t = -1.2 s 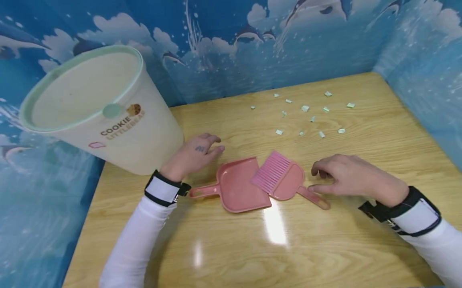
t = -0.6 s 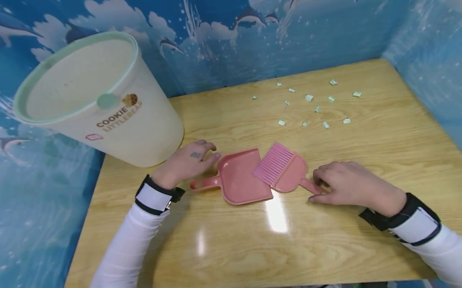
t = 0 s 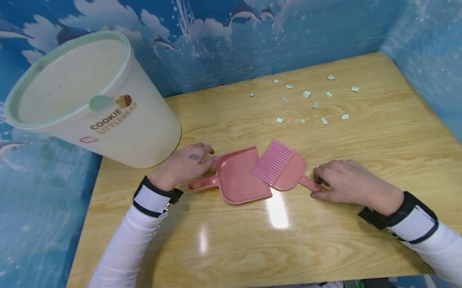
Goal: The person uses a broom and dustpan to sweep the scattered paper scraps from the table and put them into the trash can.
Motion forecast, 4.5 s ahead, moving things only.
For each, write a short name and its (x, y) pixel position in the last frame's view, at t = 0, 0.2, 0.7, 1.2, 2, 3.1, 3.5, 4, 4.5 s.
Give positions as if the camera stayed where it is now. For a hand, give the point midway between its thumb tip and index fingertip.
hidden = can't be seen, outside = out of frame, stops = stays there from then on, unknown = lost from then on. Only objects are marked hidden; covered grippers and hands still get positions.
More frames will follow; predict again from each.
pink hand broom: (285, 170) (285, 169) (288, 162) (321, 159) (353, 154) (394, 86) (369, 70) (368, 80) (353, 111)
pink dustpan: (240, 177) (240, 177) (240, 177) (241, 176) (244, 169) (239, 148) stops
left hand: (215, 157) (215, 159) (219, 171) (220, 179) (223, 175) (220, 154) stops
right hand: (316, 192) (316, 188) (318, 168) (344, 140) (360, 141) (404, 81) (378, 72) (375, 82) (362, 116)

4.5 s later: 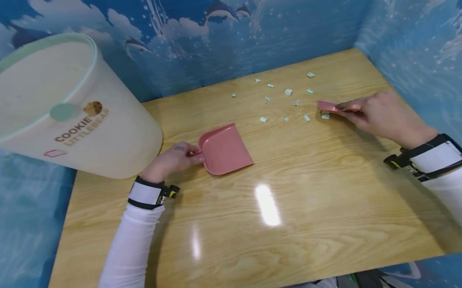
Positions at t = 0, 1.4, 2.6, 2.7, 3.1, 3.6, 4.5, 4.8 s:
pink hand broom: (333, 108) (318, 85) (315, 116) (318, 119) (328, 121) (300, 114) (333, 115) (332, 110)
right hand: (341, 113) (325, 86) (321, 124) (328, 126) (340, 129) (309, 120) (345, 121) (346, 116)

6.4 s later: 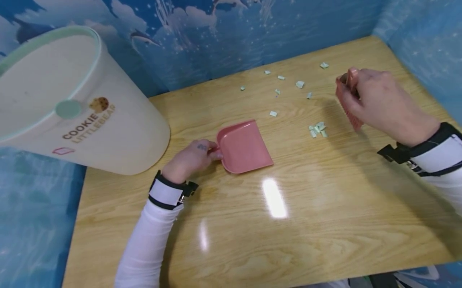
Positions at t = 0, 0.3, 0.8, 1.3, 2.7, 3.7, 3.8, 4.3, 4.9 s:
pink hand broom: (347, 100) (354, 90) (340, 97) (327, 117) (316, 121) (330, 117) (325, 117) (294, 127) (295, 115)
right hand: (346, 94) (355, 89) (339, 102) (321, 117) (315, 112) (323, 109) (318, 107) (293, 115) (291, 114)

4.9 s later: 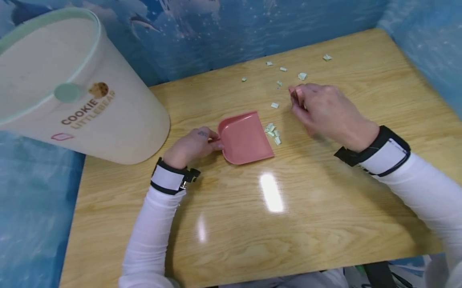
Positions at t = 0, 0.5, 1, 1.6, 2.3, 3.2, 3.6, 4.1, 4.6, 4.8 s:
pink hand broom: (298, 106) (287, 119) (270, 122) (281, 122) (264, 123) (255, 114) (238, 118) (237, 135) (238, 130) (233, 128)
right hand: (294, 104) (280, 110) (268, 113) (273, 109) (257, 115) (248, 113) (232, 119) (235, 125) (233, 126) (233, 131)

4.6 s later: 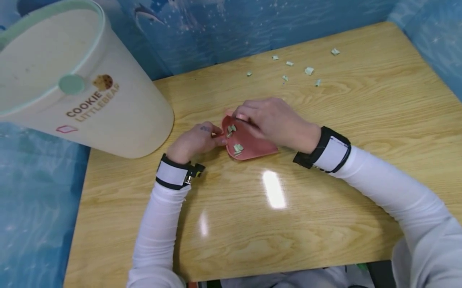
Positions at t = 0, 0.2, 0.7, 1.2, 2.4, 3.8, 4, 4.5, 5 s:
pink hand broom: (242, 125) (237, 123) (249, 134) (287, 136) (283, 105) (271, 115) (273, 101) (269, 104) (258, 116)
pink dustpan: (248, 138) (247, 139) (247, 134) (241, 136) (235, 138) (240, 134) stops
pale green paper scrap: (280, 101) (280, 101) (280, 101) (280, 101) (275, 110) (264, 126) (264, 126) (264, 126) (257, 132)
left hand: (224, 138) (224, 138) (225, 140) (221, 145) (214, 148) (218, 143) stops
right hand: (237, 121) (237, 126) (255, 135) (297, 145) (285, 110) (267, 111) (271, 99) (266, 106) (253, 110)

